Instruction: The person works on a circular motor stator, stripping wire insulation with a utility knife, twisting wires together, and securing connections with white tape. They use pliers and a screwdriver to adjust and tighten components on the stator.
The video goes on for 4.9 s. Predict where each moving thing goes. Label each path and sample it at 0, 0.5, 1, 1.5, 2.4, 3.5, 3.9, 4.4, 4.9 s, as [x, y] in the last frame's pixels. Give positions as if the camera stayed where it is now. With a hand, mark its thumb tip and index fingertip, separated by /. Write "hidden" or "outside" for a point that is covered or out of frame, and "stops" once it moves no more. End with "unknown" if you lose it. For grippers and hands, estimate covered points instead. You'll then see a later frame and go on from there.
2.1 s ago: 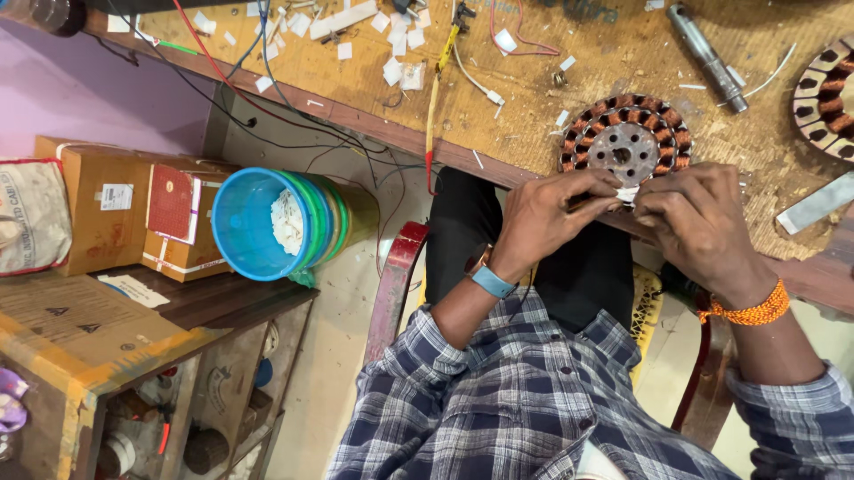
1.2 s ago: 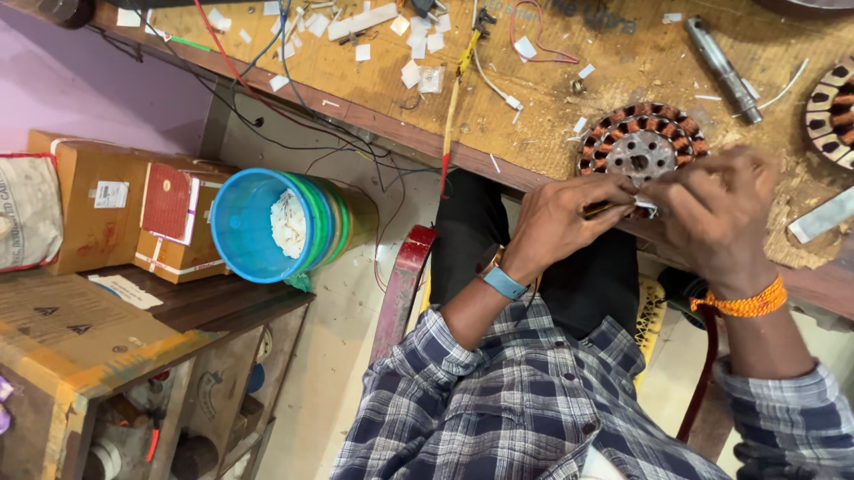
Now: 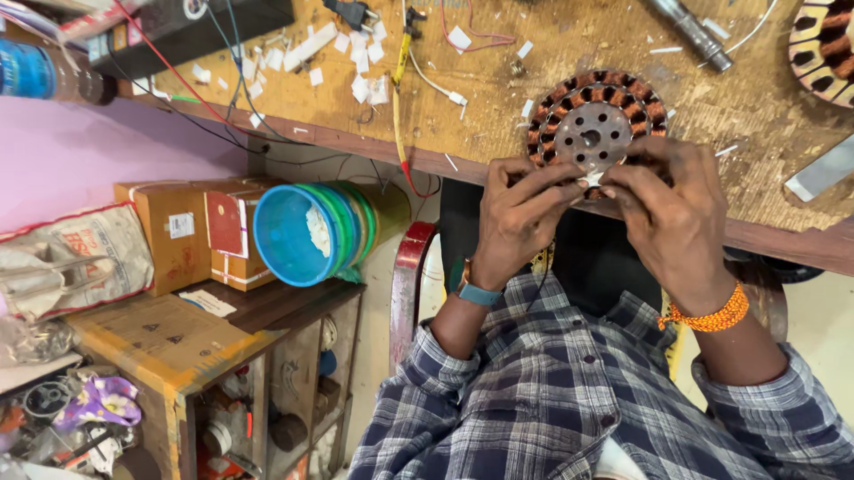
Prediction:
left hand: [575, 198]/[582, 184] [595, 199]/[593, 154] [600, 193]/[596, 171] [594, 192]/[586, 160] [574, 200]/[577, 175] [597, 187]/[600, 171] [589, 182]/[573, 139] [578, 192]/[570, 171] [577, 194]/[571, 177]
right hand: [616, 189]/[618, 177] [638, 179]/[641, 159] [619, 184]/[626, 160] [623, 174]/[627, 155] [611, 192]/[613, 175] [692, 137]/[685, 142] [674, 167]/[674, 165] [581, 169]/[596, 165] [598, 146]/[610, 161]

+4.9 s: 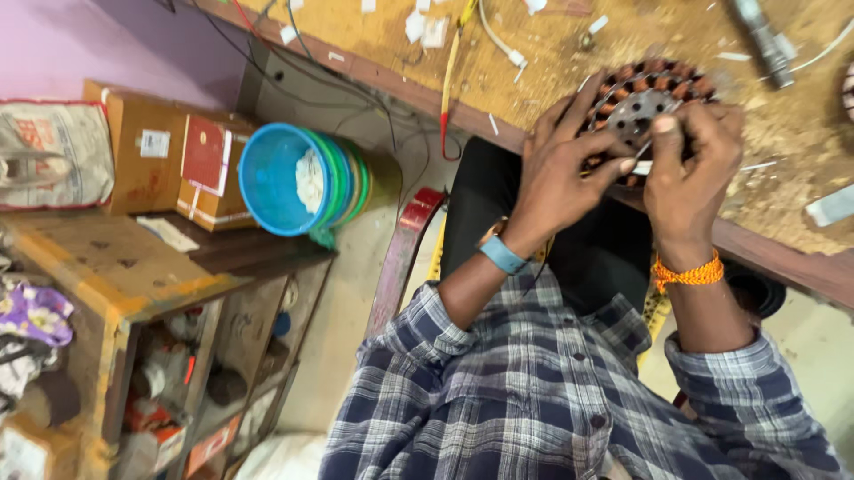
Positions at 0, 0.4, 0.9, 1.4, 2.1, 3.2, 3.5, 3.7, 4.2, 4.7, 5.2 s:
copper-wound stator with grey hub and lead wires: [646, 121] [646, 133] [667, 126] [650, 120] [665, 120] [661, 126] [673, 143] [660, 144] [649, 121] [503, 137] [546, 169]
steel scissors: hidden outside outside outside [640, 217] [666, 209] outside [804, 137] [803, 126] stops
left hand: [627, 176]/[624, 159] [643, 176]/[637, 139] [650, 157]/[638, 145] [642, 161]/[644, 145] [618, 167]/[619, 154] [614, 168]/[613, 164] [649, 207]/[667, 108] [653, 225]/[729, 105] [648, 203]/[672, 53] [418, 116]/[529, 80] [464, 141]/[603, 133]
right hand: [667, 127]/[671, 146] [841, 162]/[812, 170] outside outside [646, 236]/[622, 216] [672, 248]/[658, 216] [851, 206]/outside [817, 202]/[824, 191] outside outside outside

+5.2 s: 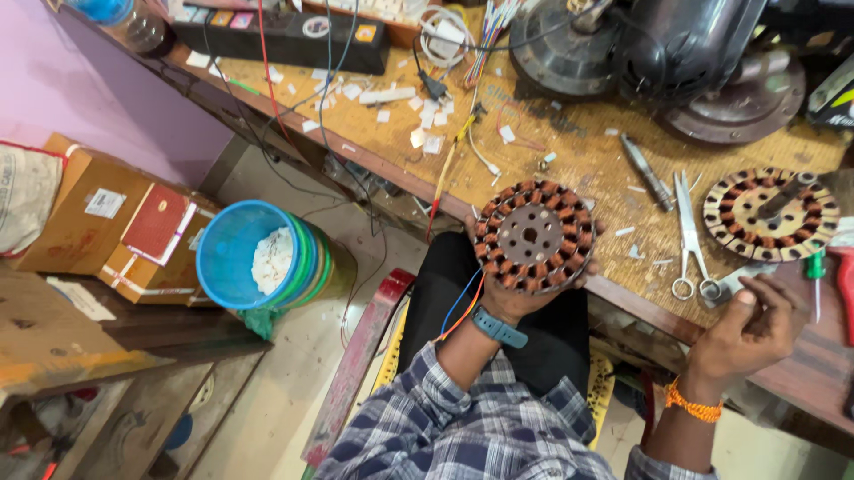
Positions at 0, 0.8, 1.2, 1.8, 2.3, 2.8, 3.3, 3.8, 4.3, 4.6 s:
copper-wound stator with grey hub and lead wires: [532, 236] [591, 253] [590, 260] [665, 274] [653, 259] [648, 247] [640, 257] [640, 263] [631, 273] [635, 264]
green-handled screwdriver: [815, 277] [815, 277] [815, 277] [815, 277] [827, 277] [788, 302] [749, 326] [737, 318] [649, 276] [814, 250]
left hand: [464, 211]/[577, 211] [549, 245]/[593, 239] [596, 285]/[554, 222] [637, 303]/[670, 232] [634, 276]/[649, 234] [641, 281]/[667, 229] [641, 290]/[649, 245] [631, 308]/[645, 210] [630, 312]/[654, 216] [632, 299]/[653, 250]
right hand: [743, 301]/[743, 285] [728, 293]/[728, 282] [600, 314]/[638, 282] [651, 291]/[680, 270] [831, 292]/[851, 279] [812, 290]/[840, 279] [781, 344]/[791, 324] [697, 293]/[715, 279] [640, 283]/[633, 269] [785, 243]/[789, 234]

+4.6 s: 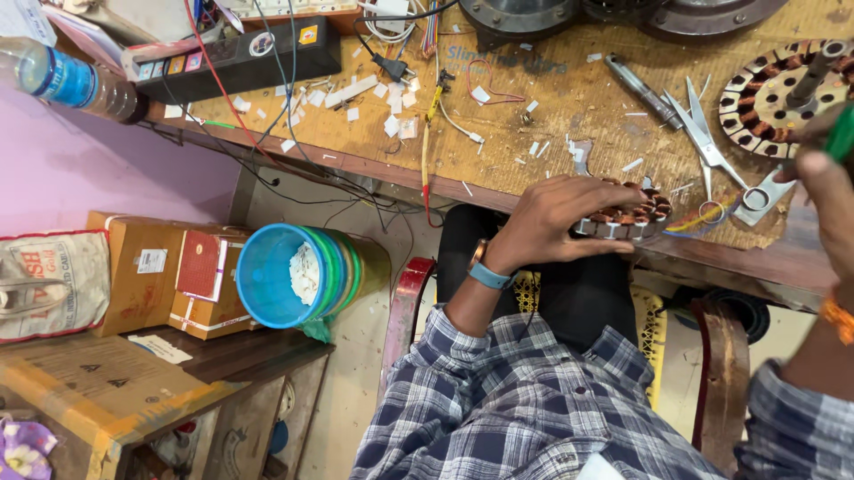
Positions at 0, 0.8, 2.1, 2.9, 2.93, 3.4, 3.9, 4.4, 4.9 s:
copper-wound stator with grey hub and lead wires: [619, 213] [615, 202] [612, 206] [587, 197] [590, 194] [591, 202] [587, 199] [593, 199] [598, 193]
green-handled screwdriver: [838, 141] [729, 217] [665, 210] [688, 207] [690, 206] [658, 228] [622, 229] [627, 227] [631, 237]
left hand: [624, 250]/[635, 195] [613, 233]/[605, 173] [619, 234]/[624, 191] [582, 219]/[584, 180] [582, 213]/[584, 175] [591, 226]/[586, 174] [596, 216]/[590, 177] [600, 218]/[594, 179] [613, 211]/[603, 160]
right hand: [789, 150]/[794, 139] [728, 210]/[746, 206] [660, 204]/[673, 196] [680, 194]/[692, 191] [680, 194]/[691, 190] [646, 211]/[661, 211] [612, 212]/[630, 213] [623, 206]/[642, 206] [638, 204]/[659, 204]

